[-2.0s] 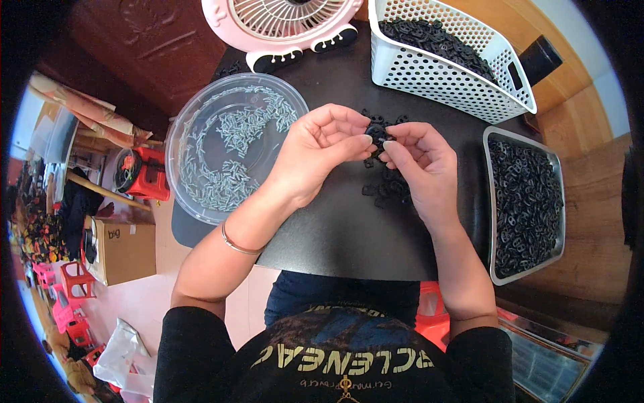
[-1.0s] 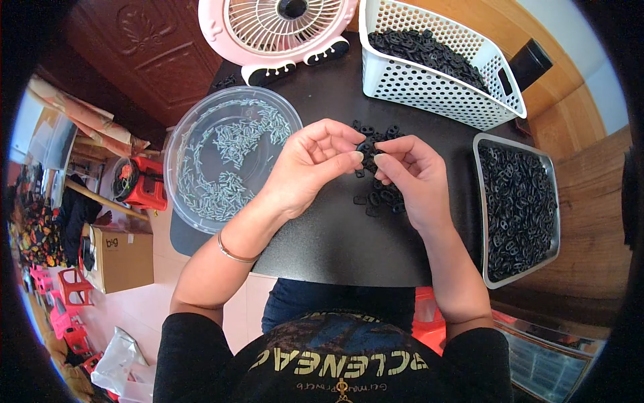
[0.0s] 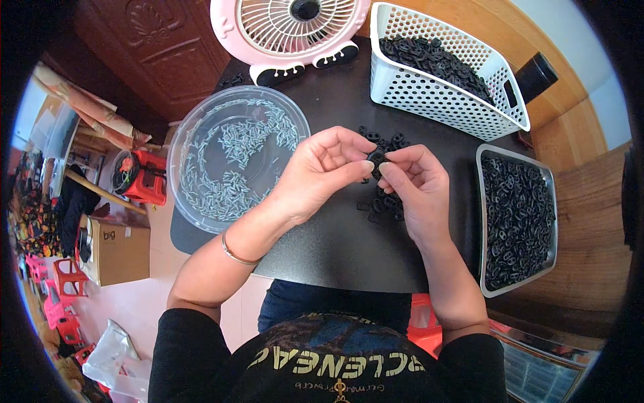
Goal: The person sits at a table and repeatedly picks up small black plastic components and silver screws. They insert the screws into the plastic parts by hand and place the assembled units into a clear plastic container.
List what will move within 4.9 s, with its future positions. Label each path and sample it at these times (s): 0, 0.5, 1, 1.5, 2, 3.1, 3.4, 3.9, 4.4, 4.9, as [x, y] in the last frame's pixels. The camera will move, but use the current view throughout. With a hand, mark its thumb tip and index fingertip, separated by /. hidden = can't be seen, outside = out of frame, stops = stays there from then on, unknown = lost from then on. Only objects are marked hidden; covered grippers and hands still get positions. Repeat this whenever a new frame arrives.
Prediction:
black plastic buckle assembly: [377, 160] [378, 161] [377, 163] [372, 166] [374, 175] hidden hidden hidden hidden hidden
left hand: [367, 167]/[371, 148] [368, 168]/[371, 153] [367, 172]/[372, 156] [362, 163]/[369, 141] [363, 169]/[369, 141] [271, 160]/[271, 152] [272, 160]/[272, 157] [274, 151]/[277, 145] [267, 154]/[269, 145] [273, 153]/[275, 145]
right hand: [385, 166]/[389, 158] [386, 168]/[390, 160] [383, 169]/[387, 162] [370, 185]/[372, 150] [365, 189]/[370, 161] [431, 79]/[450, 56] [379, 203]/[375, 190] [364, 209]/[360, 199] [376, 168]/[372, 159] [385, 159]/[382, 151]

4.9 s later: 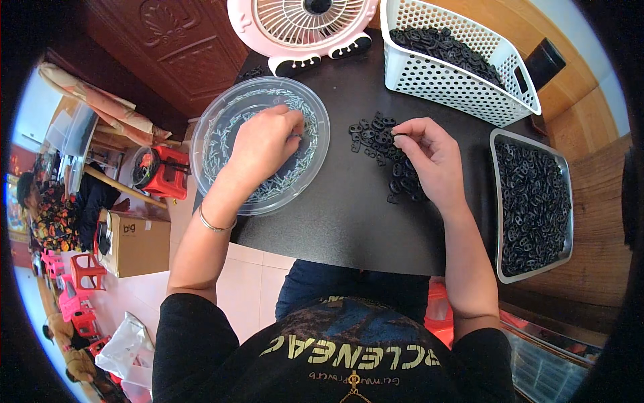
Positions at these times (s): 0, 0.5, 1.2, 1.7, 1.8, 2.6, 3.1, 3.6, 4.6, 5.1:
small silver pin: hidden hidden hidden hidden hidden hidden hidden [346, 164] [382, 135] hidden
left hand: [293, 138]/[295, 130] [289, 139]/[290, 134] [278, 135]/[280, 131] [277, 129]/[281, 121] [277, 132]/[280, 128] [271, 121]/[271, 115] [273, 160]/[275, 151] [333, 166]/[337, 157] [376, 137]/[376, 126] [381, 139]/[382, 122]

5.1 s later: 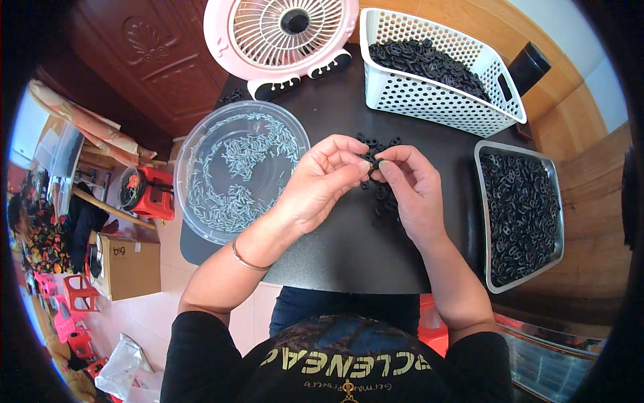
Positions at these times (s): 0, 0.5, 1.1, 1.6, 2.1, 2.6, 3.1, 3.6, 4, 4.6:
small silver pin: hidden hidden [370, 156] [368, 156] [370, 164] [371, 157] [369, 159] [370, 169] stops
left hand: [362, 166]/[363, 148] [364, 166]/[362, 146] [364, 154]/[364, 144] [364, 156]/[366, 165] [363, 165]/[359, 163] [363, 153]/[366, 164] [362, 154]/[367, 160] [366, 164]/[368, 159] [366, 167]/[366, 157] [361, 162]/[364, 156]

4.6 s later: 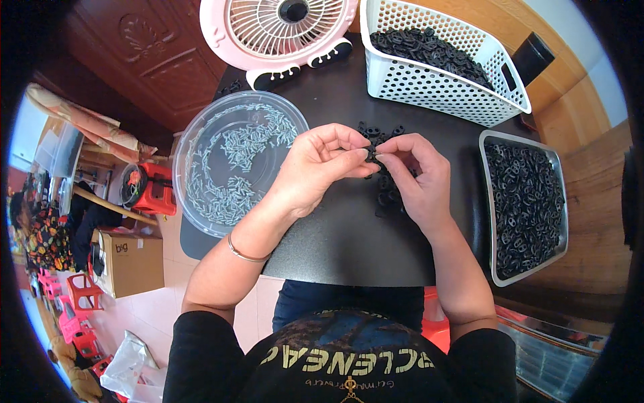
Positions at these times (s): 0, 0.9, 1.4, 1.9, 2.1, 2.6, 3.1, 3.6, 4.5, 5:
black plastic buckle frame: [371, 154] [376, 154] [418, 134] [400, 133] [396, 137] [390, 145] [386, 149] [383, 148] stops
small silver pin: [373, 153] [382, 151] [417, 133] [399, 132] [394, 136] [387, 144] [380, 149] [377, 148] hidden hidden
black plastic buckle insert: hidden hidden hidden [374, 195] [372, 194] [372, 163] [364, 148] [366, 149] [372, 148] [373, 147]
left hand: [363, 151]/[366, 144] [365, 149]/[365, 141] [378, 183]/[383, 172] [370, 200]/[372, 186] [367, 200]/[368, 186] [368, 170]/[371, 159] [358, 147]/[364, 133] [362, 151]/[368, 136] [368, 155]/[370, 137] [367, 156]/[370, 137]
right hand: [385, 156]/[386, 148] [386, 151]/[376, 136] [420, 129]/[415, 121] [403, 138]/[397, 122] [397, 142]/[393, 128] [389, 151]/[383, 138] [387, 154]/[383, 141] [388, 153]/[385, 142] [386, 156]/[387, 145] unknown

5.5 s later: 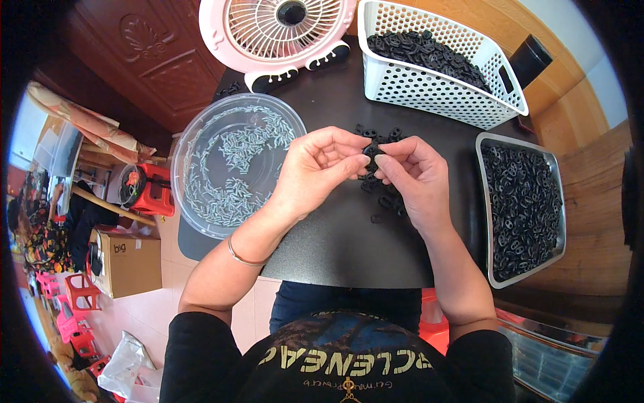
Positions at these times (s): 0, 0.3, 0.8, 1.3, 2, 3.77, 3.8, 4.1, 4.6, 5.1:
black plastic buckle frame: [375, 153] [375, 154] [374, 152] [370, 165] [372, 150] hidden hidden hidden hidden hidden
black plastic buckle frame: hidden hidden hidden hidden hidden hidden hidden [378, 142] [374, 151] [370, 153]
left hand: [363, 160]/[367, 144] [363, 162]/[368, 147] [360, 154]/[366, 139] [359, 160]/[357, 134] [355, 152]/[355, 127] [250, 183]/[251, 179] [252, 179]/[253, 176] [346, 151]/[350, 146] [358, 152]/[364, 144] [356, 152]/[357, 141]
right hand: [382, 160]/[382, 150] [381, 161]/[381, 151] [374, 164]/[376, 145] [364, 179]/[369, 153] [368, 158]/[373, 137] [380, 217]/[379, 210] [379, 213]/[378, 206] [390, 145]/[380, 136] [384, 161]/[379, 142] [379, 161]/[378, 146]

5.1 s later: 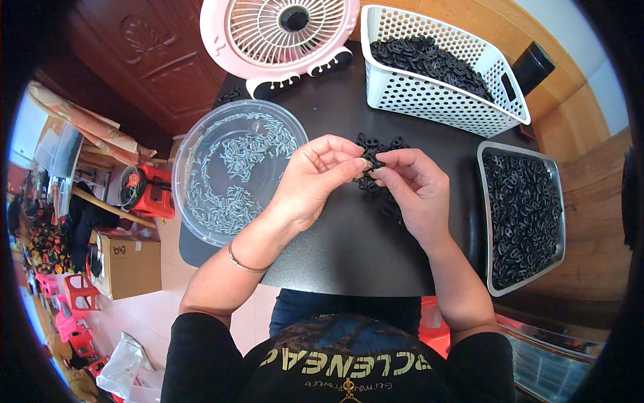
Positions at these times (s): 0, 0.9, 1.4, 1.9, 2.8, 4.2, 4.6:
black plastic buckle frame: [372, 164] [374, 163] [374, 167] [377, 167] [375, 162] [394, 152] [392, 155]
small silver pin: [366, 163] [366, 158] [368, 165] [372, 172] [368, 162] [391, 153] [390, 155]
left hand: [359, 163]/[359, 152] [363, 160]/[361, 164] [364, 167]/[360, 171] [363, 175]/[362, 169] [362, 165]/[360, 169] [379, 217]/[388, 203] [372, 219]/[376, 207]
right hand: [381, 172]/[381, 157] [382, 169]/[380, 157] [379, 171]/[382, 162] [382, 171]/[382, 163] [379, 172]/[380, 156] [398, 155]/[393, 142] [394, 158]/[388, 146]

